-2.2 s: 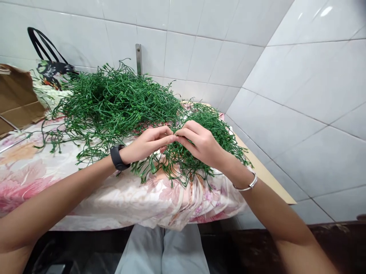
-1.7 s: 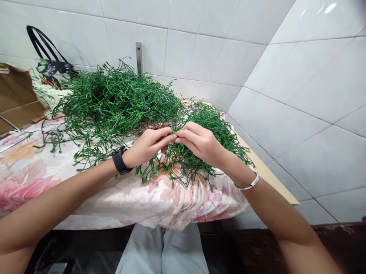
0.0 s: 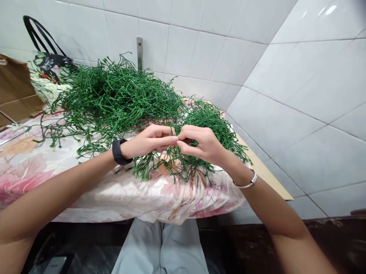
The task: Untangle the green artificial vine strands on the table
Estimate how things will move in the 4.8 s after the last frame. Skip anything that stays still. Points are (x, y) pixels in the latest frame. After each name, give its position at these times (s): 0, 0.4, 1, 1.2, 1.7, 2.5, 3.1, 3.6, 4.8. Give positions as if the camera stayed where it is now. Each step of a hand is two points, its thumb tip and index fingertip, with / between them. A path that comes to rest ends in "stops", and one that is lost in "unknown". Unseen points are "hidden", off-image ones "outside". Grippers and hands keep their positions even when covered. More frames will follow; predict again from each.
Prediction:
green artificial vine strand: (169, 148) (174, 148) (173, 151) (174, 152) (137, 139) (168, 136) (171, 131) (173, 135) (176, 133)
left hand: (178, 139)/(170, 145) (178, 150)/(172, 154) (183, 141)/(177, 149) (188, 140)/(173, 153) (152, 93)/(141, 117) (177, 125)/(189, 123) (177, 134)/(176, 131) (171, 139)/(172, 136) (175, 136)/(173, 135)
right hand: (178, 142)/(181, 147) (180, 149)/(185, 153) (185, 141)/(195, 146) (192, 145)/(204, 149) (224, 118)/(225, 135) (168, 144)/(170, 143) (179, 135)/(177, 137) (181, 137)/(184, 139) (184, 133)/(177, 131)

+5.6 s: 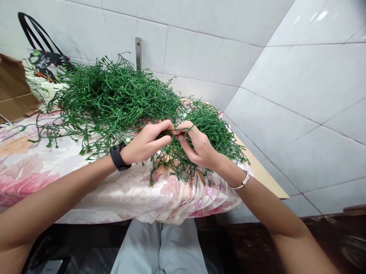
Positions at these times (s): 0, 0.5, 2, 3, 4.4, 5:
green artificial vine strand: (172, 133) (174, 142) (178, 170) (171, 137) (173, 140) (178, 148)
left hand: (171, 137)/(173, 139) (176, 143)/(170, 149) (177, 172)/(166, 179) (175, 143)/(180, 122) (171, 143)/(167, 145) (181, 150)/(170, 156)
right hand: (182, 138)/(175, 134) (174, 149)/(175, 146) (188, 172)/(202, 165) (177, 137)/(181, 136) (180, 141)/(175, 142) (175, 154)/(178, 149)

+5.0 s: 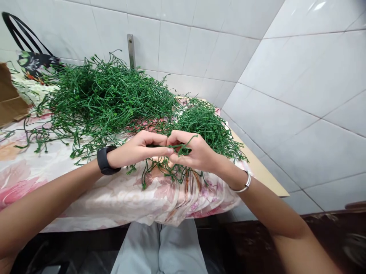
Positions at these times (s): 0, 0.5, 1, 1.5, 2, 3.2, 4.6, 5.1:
green artificial vine strand: (170, 148) (172, 167) (175, 175) (174, 189) (135, 119) (165, 139) (164, 138) (165, 148)
left hand: (173, 151)/(162, 157) (175, 170)/(157, 174) (177, 183)/(156, 183) (171, 199)/(146, 181) (141, 111)/(144, 119) (165, 144)/(165, 140) (168, 145)/(165, 148) (168, 153)/(165, 158)
right hand: (167, 155)/(170, 149) (175, 171)/(183, 163) (177, 187)/(187, 171) (184, 205)/(194, 184) (172, 137)/(175, 134) (170, 144)/(171, 144) (172, 140)/(170, 142) (169, 156)/(170, 151)

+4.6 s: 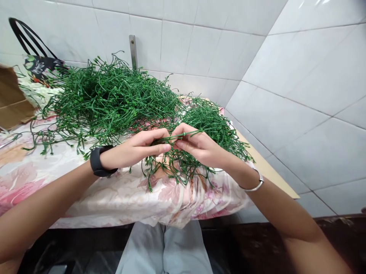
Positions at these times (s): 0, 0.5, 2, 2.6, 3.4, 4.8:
green artificial vine strand: (168, 139) (170, 149) (148, 121) (158, 123) (169, 138) (169, 138)
left hand: (172, 146)/(169, 150) (172, 155)/(169, 159) (155, 118)/(154, 131) (164, 129)/(172, 131) (169, 144)/(180, 134) (170, 140)/(167, 144)
right hand: (176, 142)/(174, 143) (173, 158)/(175, 153) (230, 85)/(207, 103) (192, 117)/(183, 126) (174, 145)/(172, 142) (177, 142)/(169, 142)

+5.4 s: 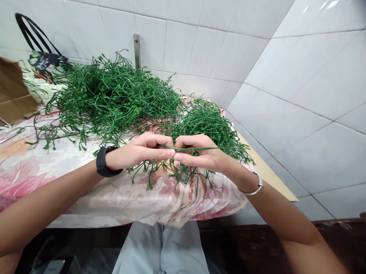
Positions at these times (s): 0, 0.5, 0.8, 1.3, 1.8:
green artificial vine strand: (172, 149) (171, 172) (175, 174) (180, 173) (147, 142)
left hand: (175, 153)/(166, 160) (171, 177)/(150, 176) (173, 179)/(154, 182) (181, 177)/(152, 182) (150, 149)/(122, 155)
right hand: (176, 157)/(182, 158) (174, 182)/(191, 175) (172, 191)/(197, 172) (177, 186)/(197, 173) (207, 201)/(213, 180)

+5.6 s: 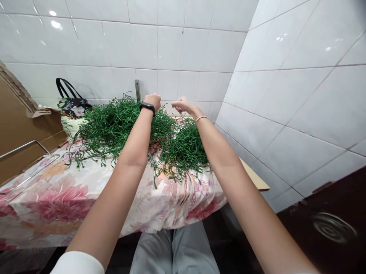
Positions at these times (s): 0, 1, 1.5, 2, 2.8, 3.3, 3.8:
green artificial vine sprig with buds: hidden (174, 101) (177, 91) (175, 102) (167, 107) (171, 109) (179, 104)
right hand: (172, 104)/(175, 112) (173, 93)/(174, 103) (183, 87)/(181, 95) (182, 97)/(180, 100) (181, 100)/(177, 100) (178, 108)/(178, 108) (177, 101)/(177, 100)

